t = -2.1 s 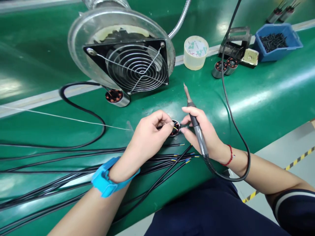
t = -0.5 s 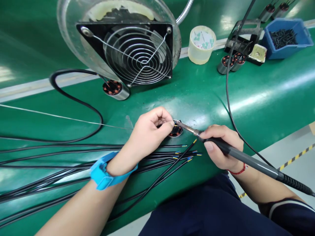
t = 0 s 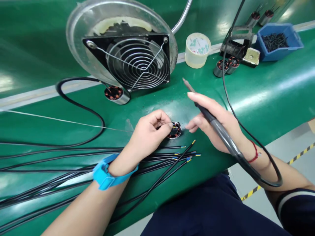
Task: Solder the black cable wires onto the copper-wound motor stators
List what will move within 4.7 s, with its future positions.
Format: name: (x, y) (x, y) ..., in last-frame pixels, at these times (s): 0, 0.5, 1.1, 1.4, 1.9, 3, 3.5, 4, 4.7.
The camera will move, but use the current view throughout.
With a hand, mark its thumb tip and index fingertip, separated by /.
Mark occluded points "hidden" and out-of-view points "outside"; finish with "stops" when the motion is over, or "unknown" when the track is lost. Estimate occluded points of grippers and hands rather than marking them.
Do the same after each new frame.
soldering iron: (217, 126) (195, 120) (194, 121) (194, 122) (193, 121) (184, 127) (189, 121) (191, 123) (190, 130)
copper-wound motor stator: (175, 130) (174, 131) (175, 134) (177, 135) (174, 130) (173, 126) (175, 124) (177, 127) (175, 143)
black cable: (69, 156) (58, 159) (49, 165) (47, 164) (39, 164) (37, 168) (40, 167) (46, 167) (37, 161)
left hand: (171, 126)/(168, 128) (172, 127)/(169, 128) (173, 129)/(171, 131) (172, 130)/(170, 133) (172, 126)/(167, 127) (170, 122)/(168, 125) (167, 121)/(166, 124) (170, 122)/(168, 125) (171, 136)/(175, 142)
right hand: (192, 120)/(183, 103) (179, 127)/(175, 105) (178, 133)/(172, 116) (175, 133)/(169, 112) (181, 126)/(175, 109) (176, 123)/(166, 118) (181, 123)/(172, 106) (178, 123)/(173, 105) (177, 133)/(165, 118)

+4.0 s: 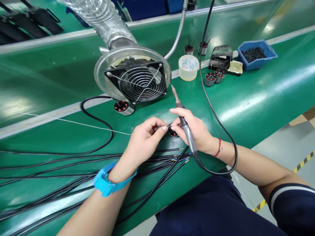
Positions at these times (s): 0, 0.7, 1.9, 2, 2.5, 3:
copper-wound motor stator: (173, 130) (172, 144) (174, 139) (176, 139) (175, 139) (179, 139)
black cable: (74, 163) (72, 154) (76, 152) (74, 153) (80, 151) (64, 155)
left hand: (167, 127)/(166, 130) (168, 137)/(171, 142) (166, 134)/(169, 138) (165, 134)/(168, 138) (164, 133)/(167, 136) (168, 135)/(169, 139)
right hand: (174, 126)/(168, 112) (174, 135)/(163, 123) (172, 135)/(167, 119) (172, 136)/(167, 118) (170, 136)/(167, 115) (173, 133)/(170, 115)

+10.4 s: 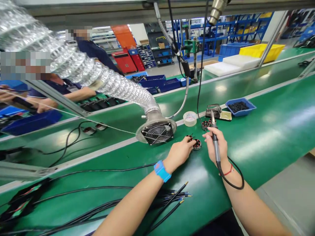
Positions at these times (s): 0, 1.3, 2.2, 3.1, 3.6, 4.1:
soldering iron: (216, 141) (187, 178) (183, 167) (183, 160) (186, 157) (183, 160)
copper-wound motor stator: (197, 145) (192, 142) (169, 165) stops
black cable: (108, 170) (100, 170) (81, 183) (92, 181) (90, 180) (90, 178)
left hand: (191, 149)/(196, 146) (157, 168)/(158, 171) (163, 171)/(163, 168) (164, 169)/(163, 179) (159, 168)/(158, 176) (158, 171)/(159, 175)
right hand: (208, 136)/(207, 129) (184, 174)/(178, 172) (180, 170)/(172, 166) (175, 165)/(171, 155) (179, 158)/(176, 150) (172, 165)/(173, 151)

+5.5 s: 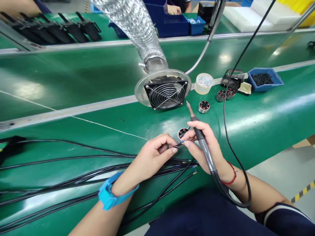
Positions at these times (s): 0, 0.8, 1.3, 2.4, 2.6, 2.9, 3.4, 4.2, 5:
soldering iron: (202, 143) (200, 140) (195, 145) (216, 163) (216, 164) (215, 164) (215, 162) (190, 141) (194, 140)
black cable: (91, 149) (94, 146) (95, 142) (112, 143) (114, 143) (115, 143) (115, 143) (109, 143) (107, 143)
left hand: (177, 148)/(175, 150) (179, 142)/(175, 153) (180, 147)/(176, 153) (175, 137)/(177, 140) (174, 136)/(176, 140) (174, 136)/(176, 139) (174, 135)/(176, 139) (173, 136)/(176, 139) (173, 136)/(171, 139)
right hand: (185, 144)/(188, 125) (184, 146)/(188, 128) (183, 147)/(182, 132) (196, 158)/(196, 153) (196, 157)/(196, 153) (198, 158)/(196, 153) (198, 155)/(196, 148) (184, 135)/(176, 127) (184, 138)/(180, 129)

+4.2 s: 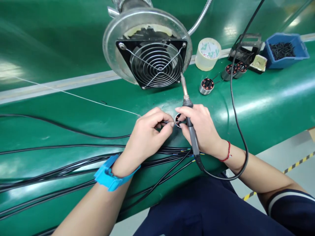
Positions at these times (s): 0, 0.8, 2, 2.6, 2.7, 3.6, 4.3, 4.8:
soldering iron: (191, 128) (196, 127) (196, 128) (190, 132) (190, 132) (202, 125) (202, 124) (219, 132)
black cable: (79, 132) (73, 132) (72, 133) (72, 134) (73, 133) (84, 133) (95, 130) (90, 129)
left hand: (169, 122)/(173, 126) (169, 123)/(167, 125) (176, 125)/(173, 131) (170, 122)/(168, 128) (172, 122)/(170, 128) (184, 125)/(180, 129) (182, 122)/(181, 128) (180, 124)/(179, 128)
right hand: (183, 122)/(173, 111) (183, 125)/(178, 113) (181, 125)/(176, 112) (181, 129)/(171, 119) (182, 127)/(174, 118) (186, 122)/(183, 108) (191, 119)/(185, 107) (203, 126)/(198, 111)

